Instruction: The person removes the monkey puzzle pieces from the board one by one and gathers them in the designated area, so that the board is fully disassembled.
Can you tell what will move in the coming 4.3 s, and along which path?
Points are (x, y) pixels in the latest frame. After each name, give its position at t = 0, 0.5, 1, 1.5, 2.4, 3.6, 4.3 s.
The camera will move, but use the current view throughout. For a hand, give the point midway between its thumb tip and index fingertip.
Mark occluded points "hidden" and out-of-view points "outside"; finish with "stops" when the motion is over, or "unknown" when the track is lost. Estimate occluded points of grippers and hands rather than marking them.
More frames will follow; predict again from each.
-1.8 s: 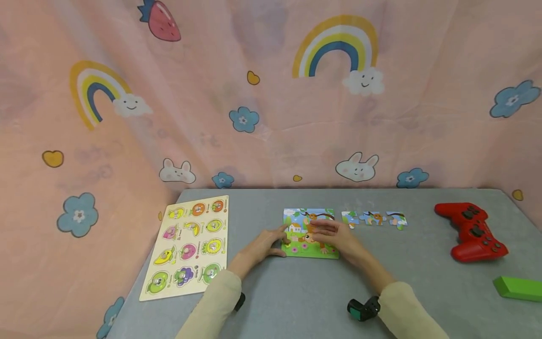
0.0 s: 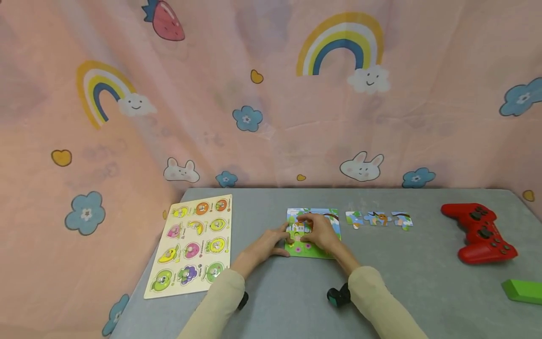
puzzle piece with white house: (297, 229) (298, 228) (302, 231) (312, 231) (336, 234) (361, 239) (360, 240)
right hand: (305, 228) (308, 228) (315, 225) (322, 227) (343, 232) (370, 234) (368, 237)

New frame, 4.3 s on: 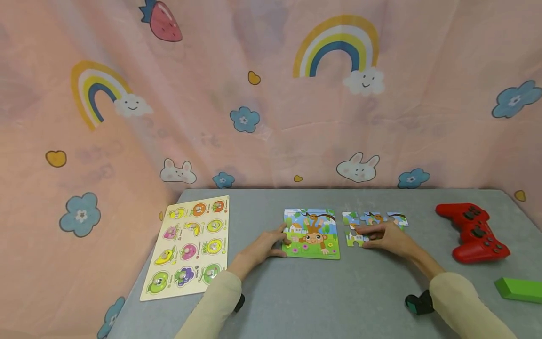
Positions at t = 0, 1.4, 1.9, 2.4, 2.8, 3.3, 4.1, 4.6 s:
right hand: (364, 237) (361, 228) (348, 228) (336, 226) (326, 226) (322, 227) stops

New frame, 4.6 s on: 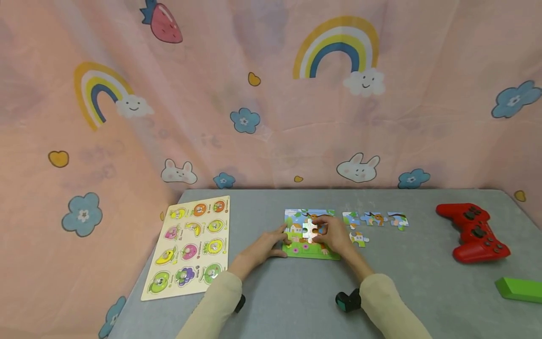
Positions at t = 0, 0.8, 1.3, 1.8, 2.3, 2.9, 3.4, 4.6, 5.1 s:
puzzle piece with monkey face: (310, 231) (313, 234) (315, 236) (322, 238) (329, 242) (342, 240) (351, 240) (379, 239) (381, 239)
right hand: (320, 230) (325, 228) (329, 229) (335, 232) (343, 234) (354, 235) (363, 235) (391, 235) (392, 235)

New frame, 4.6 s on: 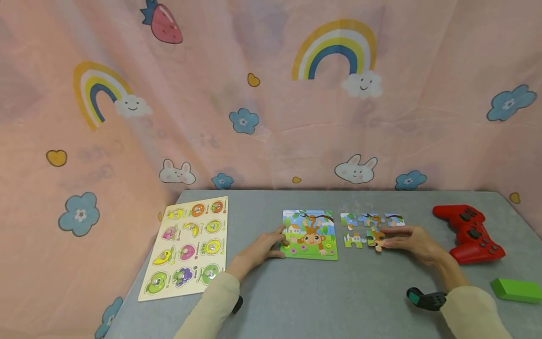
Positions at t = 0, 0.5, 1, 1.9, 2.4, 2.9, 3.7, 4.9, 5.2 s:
right hand: (388, 236) (389, 236) (389, 237) (396, 232) (386, 233) (367, 235) (336, 232) (331, 234) (329, 232)

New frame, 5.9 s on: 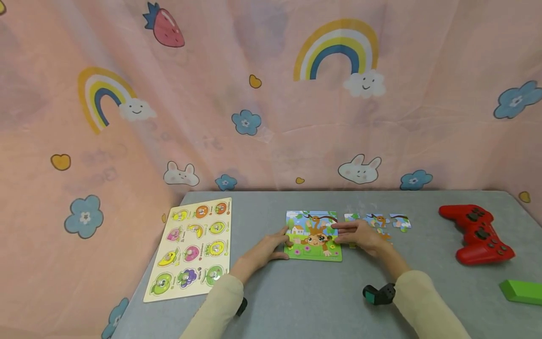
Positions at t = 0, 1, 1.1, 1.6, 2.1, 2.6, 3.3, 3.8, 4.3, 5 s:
puzzle piece with monkey ear and trees: (331, 234) (354, 239) (360, 240) (390, 241) (410, 242) stops
left hand: (298, 252) (299, 252) (299, 252) (299, 252) (299, 252) (299, 252) (299, 247) (297, 239) stops
right hand: (340, 231) (366, 236) (372, 238) (401, 239) (420, 239) (423, 240) (391, 233) (344, 235) (315, 236) (307, 244)

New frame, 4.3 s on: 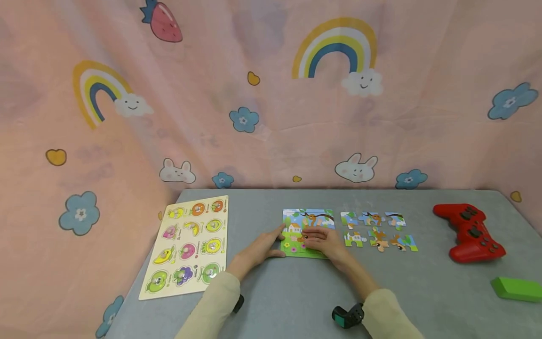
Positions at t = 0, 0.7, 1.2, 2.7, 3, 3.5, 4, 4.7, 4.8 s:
green puzzle piece with flowers: (291, 248) (292, 244) (291, 245) (323, 250) (334, 253) (348, 257) (355, 261) stops
right hand: (312, 234) (304, 242) (301, 242) (335, 248) (344, 249) (359, 254) (365, 258) stops

